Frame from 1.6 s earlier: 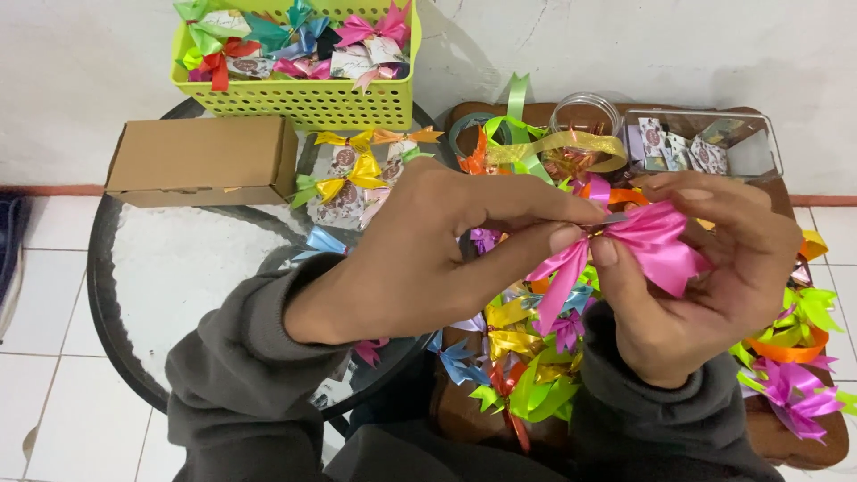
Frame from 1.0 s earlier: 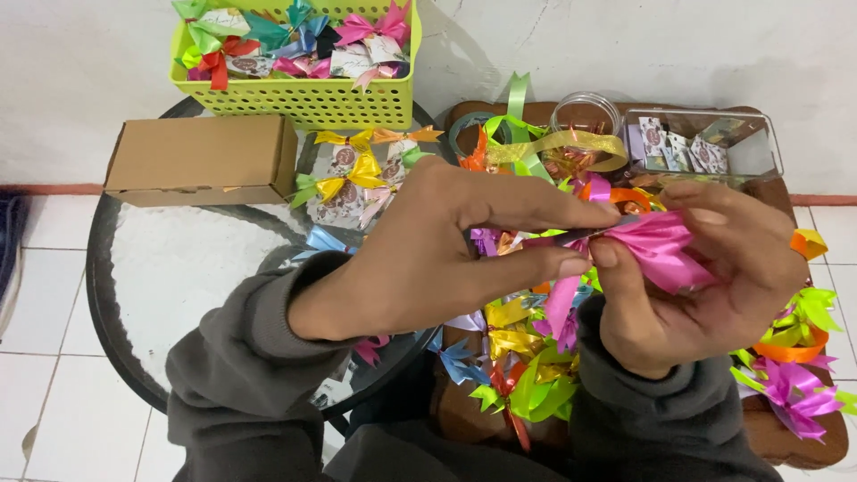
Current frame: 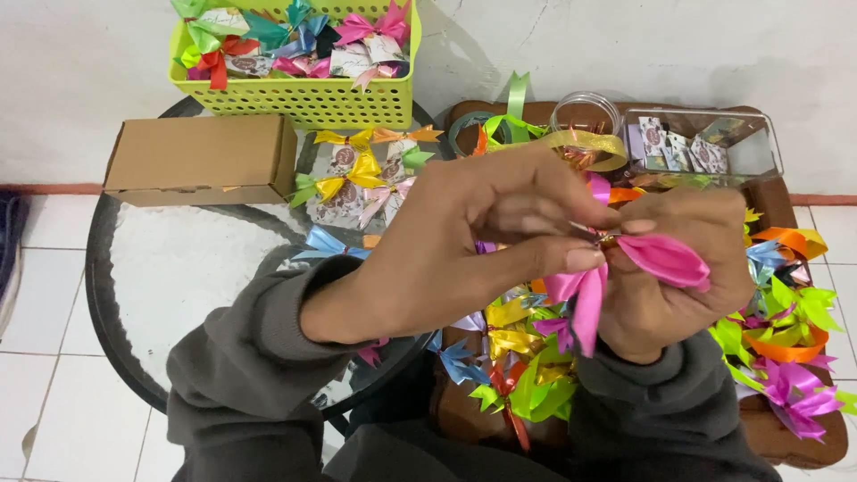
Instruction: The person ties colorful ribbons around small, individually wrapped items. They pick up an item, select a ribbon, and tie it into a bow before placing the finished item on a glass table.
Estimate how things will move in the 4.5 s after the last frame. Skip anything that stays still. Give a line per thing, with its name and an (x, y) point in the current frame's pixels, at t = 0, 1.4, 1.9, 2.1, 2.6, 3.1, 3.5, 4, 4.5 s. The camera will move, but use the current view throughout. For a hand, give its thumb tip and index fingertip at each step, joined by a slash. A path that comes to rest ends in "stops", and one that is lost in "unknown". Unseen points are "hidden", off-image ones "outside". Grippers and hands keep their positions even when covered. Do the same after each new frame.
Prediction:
pink ribbon bow with tag: (616, 258) (588, 228) (604, 226) (596, 233) (584, 238) (577, 242) (570, 242) (575, 238) (574, 235)
left hand: (589, 256)/(601, 219) (558, 210)/(550, 208) (567, 248)/(573, 225) (573, 226)/(576, 227) (561, 223)/(561, 224) (559, 228)/(560, 227) (542, 229)/(539, 230) (556, 230)/(542, 246) (565, 228)/(546, 241)
right hand: (630, 254)/(629, 231) (577, 206)/(586, 210) (589, 213)/(599, 209) (586, 220)/(595, 218) (572, 224)/(582, 223) (575, 228)/(576, 219) (573, 238)/(573, 221) (571, 234)/(578, 228) (566, 229)/(599, 205)

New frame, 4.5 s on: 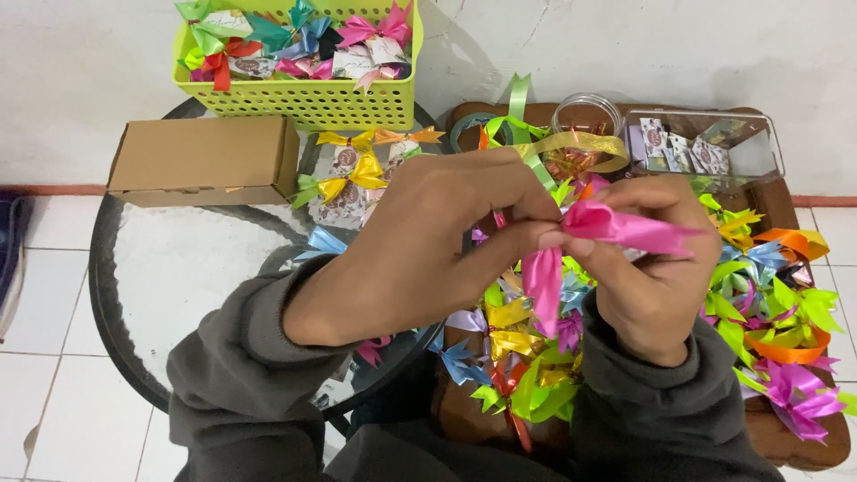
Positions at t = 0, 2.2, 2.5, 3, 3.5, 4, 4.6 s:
pink ribbon bow with tag: (576, 236) (297, 225) stops
left hand: (567, 229)/(548, 242) (412, 280)/(424, 279) (516, 474)/(537, 456) (495, 437)/(511, 433) (498, 444)/(503, 438) stops
right hand: (568, 230)/(602, 206) (799, 105)/(795, 98) (763, 109)/(759, 111) (715, 142)/(731, 146) (685, 154)/(709, 139) (720, 156)/(718, 160) (704, 148)/(723, 160)

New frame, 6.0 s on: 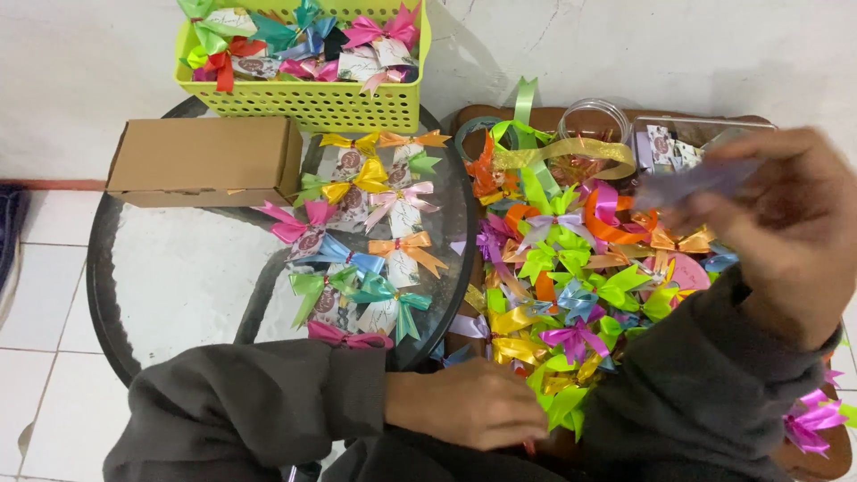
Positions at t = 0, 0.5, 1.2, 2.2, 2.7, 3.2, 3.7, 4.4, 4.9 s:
small printed card: (696, 182) (526, 333) (526, 337) (525, 345) (526, 354) (472, 280) (524, 264) (514, 287) (550, 257)
neon green ribbon bow: (545, 258) (545, 258) (545, 258) (563, 231) (653, 218) (656, 232) (588, 262) (592, 260) (586, 241)
left hand: (539, 436)/(537, 431) (514, 339)/(531, 367) (509, 333)/(518, 352) (516, 343)/(538, 331) (533, 361)/(527, 345) (488, 295)/(480, 281) (557, 319)/(557, 274) (549, 300)/(570, 269) (549, 302)/(555, 278)
right hand: (687, 200)/(719, 160) (544, 362)/(540, 346) (569, 287)/(572, 265) (590, 244)/(575, 223) (675, 226)/(653, 199) (693, 238)/(664, 216) (588, 265)/(578, 274) (569, 283)/(568, 253) (580, 271)/(607, 249)

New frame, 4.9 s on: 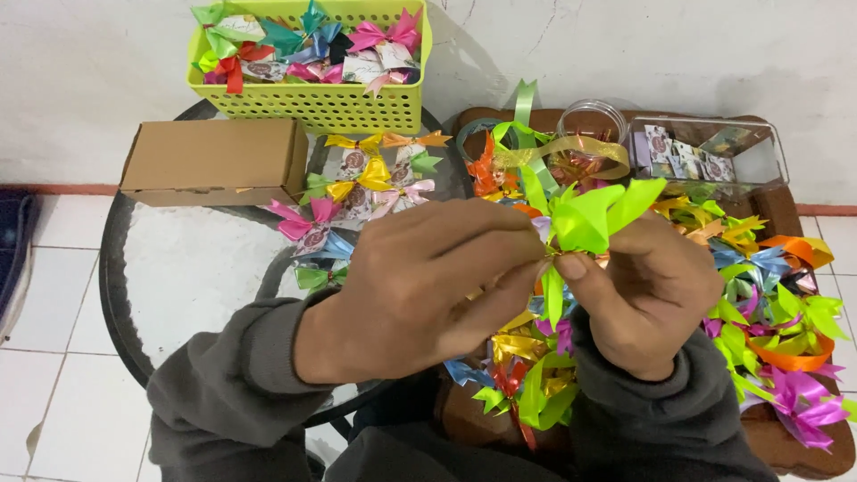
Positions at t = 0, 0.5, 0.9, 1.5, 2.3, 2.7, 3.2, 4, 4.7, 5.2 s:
small printed card: (538, 234) (483, 203) (479, 218) (504, 256) hidden hidden (503, 248) (491, 230) (494, 249) (488, 256)
neon green ribbon bow: (578, 228) (629, 225) (619, 133) (621, 205) (618, 211) (625, 216) (628, 200) hidden hidden hidden
peach ribbon bow: (702, 232) (702, 232) (702, 232) (702, 232) (702, 232) (702, 232) (702, 232) (702, 232) (647, 235) (601, 199)
left hand: (538, 277)/(544, 254) (499, 225)/(518, 187) (500, 229)/(513, 204) (539, 277)/(574, 208) (546, 270)/(562, 260) (547, 283)/(572, 263) (545, 267)/(563, 258) (481, 230)/(487, 200) (491, 241)/(496, 218) (490, 234)/(499, 203)
right hand: (572, 256)/(598, 234) (595, 235)/(596, 212) (614, 160)/(624, 161) (611, 209)/(633, 187) (603, 226)/(631, 201) (607, 226)/(618, 207) (615, 220)/(663, 191) (647, 279)/(663, 255) (666, 246)/(668, 246) (688, 217)/(686, 214)

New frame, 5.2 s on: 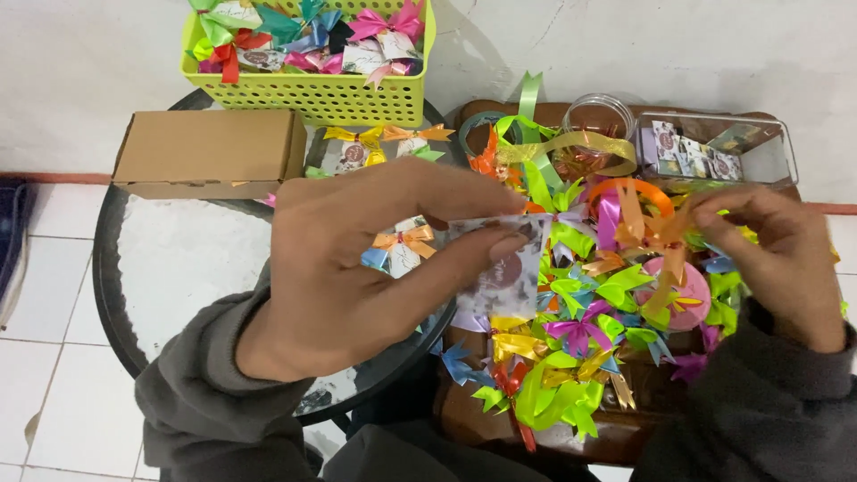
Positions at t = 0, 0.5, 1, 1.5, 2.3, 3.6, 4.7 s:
small printed card: (497, 266) (521, 280) (530, 247) (523, 231) (526, 230) (502, 241) (511, 237)
peach ribbon bow: (662, 238) (682, 217) (626, 215) (615, 187) (611, 208) (541, 216) (582, 214)
left hand: (499, 242)/(510, 210) (490, 245)/(547, 256) (566, 279)/(578, 227) (575, 246)/(573, 225) (575, 251)/(579, 225) (567, 261)/(543, 244) (554, 228)/(556, 202)
right hand: (698, 218)/(695, 215) (787, 162)/(782, 152) (780, 193)/(770, 185) (627, 303)/(628, 273) (604, 249)/(657, 203) (535, 265)/(569, 230) (593, 227)/(590, 214)

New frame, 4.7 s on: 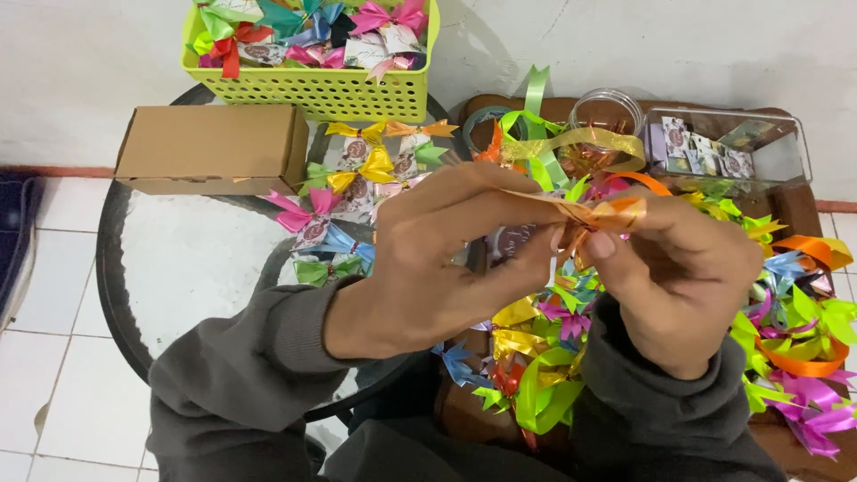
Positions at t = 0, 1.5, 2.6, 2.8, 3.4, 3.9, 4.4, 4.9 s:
small printed card: (513, 242) (533, 200) (545, 231) (543, 231) (536, 223) (528, 228) (526, 238) (521, 243)
peach ribbon bow: (587, 218) (656, 214) (610, 211) (597, 211) (579, 223) (563, 234) (561, 239) (557, 241)
left hand: (557, 234)/(560, 207) (529, 201)/(540, 146) (542, 242)/(563, 206) (547, 241)/(567, 206) (544, 243)/(558, 196) (542, 247)/(577, 204) (559, 261)/(575, 217) (557, 245)/(567, 231)
right hand: (599, 232)/(596, 217) (641, 211)/(636, 201) (625, 211)/(628, 202) (614, 210)/(611, 208) (601, 217)/(613, 210) (574, 237)/(581, 192) (570, 239)/(593, 210) (576, 239)/(608, 224)

